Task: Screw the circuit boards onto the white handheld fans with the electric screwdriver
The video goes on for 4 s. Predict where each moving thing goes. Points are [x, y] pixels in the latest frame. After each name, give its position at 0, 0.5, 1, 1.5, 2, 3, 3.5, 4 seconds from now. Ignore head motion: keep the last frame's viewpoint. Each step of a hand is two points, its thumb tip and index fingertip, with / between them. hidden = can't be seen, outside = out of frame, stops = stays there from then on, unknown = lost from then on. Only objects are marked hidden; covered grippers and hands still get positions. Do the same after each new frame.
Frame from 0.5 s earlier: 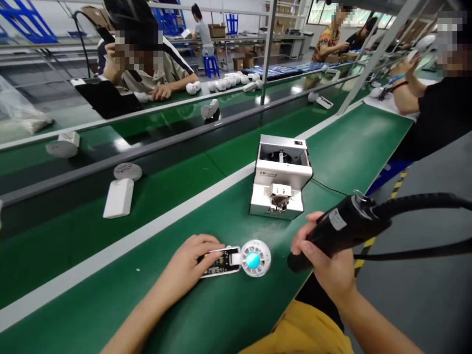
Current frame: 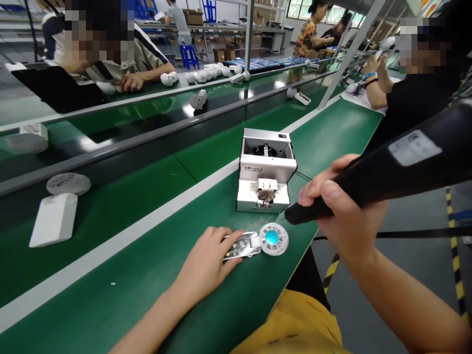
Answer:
black electric screwdriver: [383, 172] [353, 148] [342, 133] [338, 185] [313, 180] [338, 216] [334, 194] [326, 178]
white handheld fan: [254, 243] [268, 232] [268, 232] [263, 234] [261, 235] [260, 235] [262, 235] [268, 232]
left hand: [236, 256]/[242, 233] [256, 246]/[256, 224] [257, 246]/[256, 224] [257, 248]/[257, 226] [258, 249]/[257, 227] [258, 249]/[257, 226] [246, 256]/[245, 228] [253, 249]/[251, 227]
right hand: [318, 182]/[336, 168] [288, 163]/[307, 150] [275, 163]/[289, 153] [279, 202]/[292, 183] [264, 201]/[275, 185] [287, 224]/[295, 209] [297, 202]/[308, 180] [279, 190]/[291, 171]

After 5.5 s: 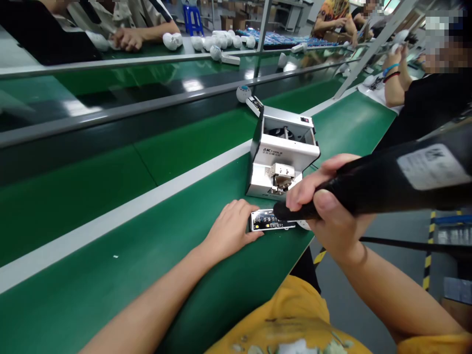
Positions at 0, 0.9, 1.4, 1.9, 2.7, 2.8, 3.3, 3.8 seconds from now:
black electric screwdriver: [380, 182] [365, 199] hidden hidden [361, 227] [359, 227] [370, 224] [404, 222]
white handheld fan: [277, 220] [265, 221] [261, 222] [222, 213] [107, 158] stops
left hand: [258, 233]/[257, 214] [259, 233]/[258, 214] [257, 230]/[259, 216] [197, 189]/[195, 195] [167, 200]/[169, 201] [181, 211]/[182, 209] [213, 204]/[212, 209] [280, 216]/[274, 225]
right hand: [315, 189]/[325, 171] [307, 211]/[318, 188] unknown

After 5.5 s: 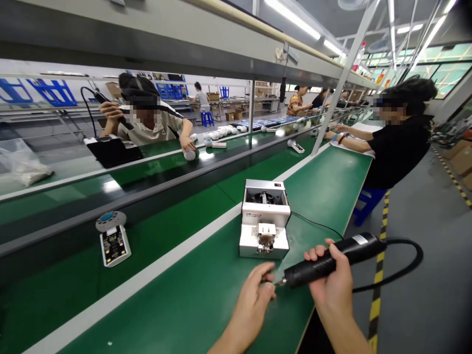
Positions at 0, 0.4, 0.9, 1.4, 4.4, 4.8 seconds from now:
black electric screwdriver: [332, 260] [316, 260] [301, 261] [290, 258] [303, 246] [303, 246]
left hand: [269, 275]/[272, 269] [239, 254]/[250, 256] [243, 256]/[252, 259] [245, 256]/[252, 259] [232, 229]/[213, 212] [228, 231]/[221, 222]

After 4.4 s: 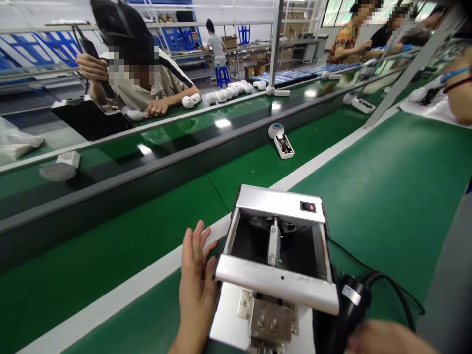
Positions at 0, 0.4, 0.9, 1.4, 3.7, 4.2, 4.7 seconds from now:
white handheld fan: [282, 142] [282, 142] [290, 148] hidden outside outside outside
left hand: [217, 261]/[189, 229] [217, 250]/[211, 231] [219, 241]/[226, 232] outside/[222, 302] outside/[191, 347] outside/[232, 347] outside

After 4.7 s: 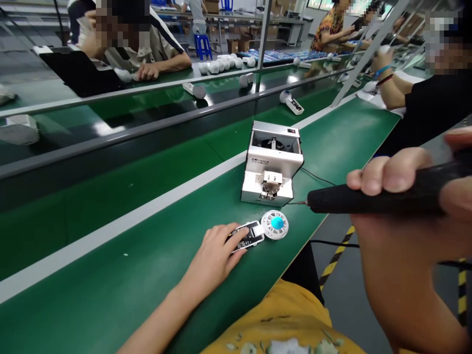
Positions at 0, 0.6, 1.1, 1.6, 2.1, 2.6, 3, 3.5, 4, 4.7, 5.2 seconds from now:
black electric screwdriver: [389, 185] [348, 193] [317, 187] [304, 180] [323, 201] hidden hidden hidden [329, 195] [299, 184] [290, 178]
white handheld fan: [258, 231] [269, 231] [268, 232] [268, 232] [269, 231] [271, 228] [272, 227] [271, 228] [268, 232] stops
left hand: [241, 249]/[247, 234] [258, 244]/[260, 228] [260, 246]/[259, 236] [260, 247]/[259, 236] [261, 234]/[265, 225] [268, 244]/[269, 247] [266, 244]/[270, 249] [265, 249]/[266, 229] [256, 245]/[257, 225] stops

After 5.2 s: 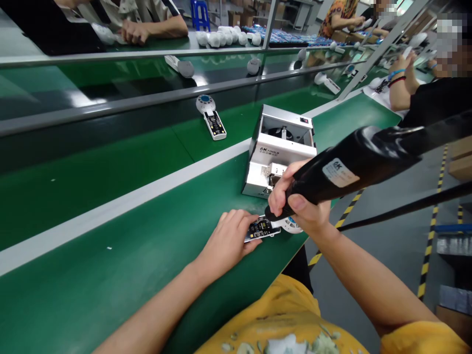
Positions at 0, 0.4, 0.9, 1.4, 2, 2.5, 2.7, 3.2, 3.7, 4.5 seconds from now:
black electric screwdriver: [339, 171] [343, 172] [400, 158] [418, 139] [384, 203] [398, 187] [406, 179] [374, 172] [309, 162] [396, 137]
white handheld fan: [270, 227] [270, 226] [270, 221] [270, 216] [263, 217] [265, 219] [267, 217] [271, 220] [268, 220] [278, 217]
left hand: [259, 239]/[258, 219] [258, 239]/[258, 220] [252, 233]/[256, 214] [251, 227]/[255, 209] [252, 228]/[254, 208] [251, 233]/[253, 207] [241, 233]/[242, 211] [248, 232]/[248, 212] stops
right hand: [289, 198]/[287, 176] [296, 201]/[290, 166] [351, 166]/[355, 152] [349, 139]/[349, 130] [328, 211]/[328, 187] unknown

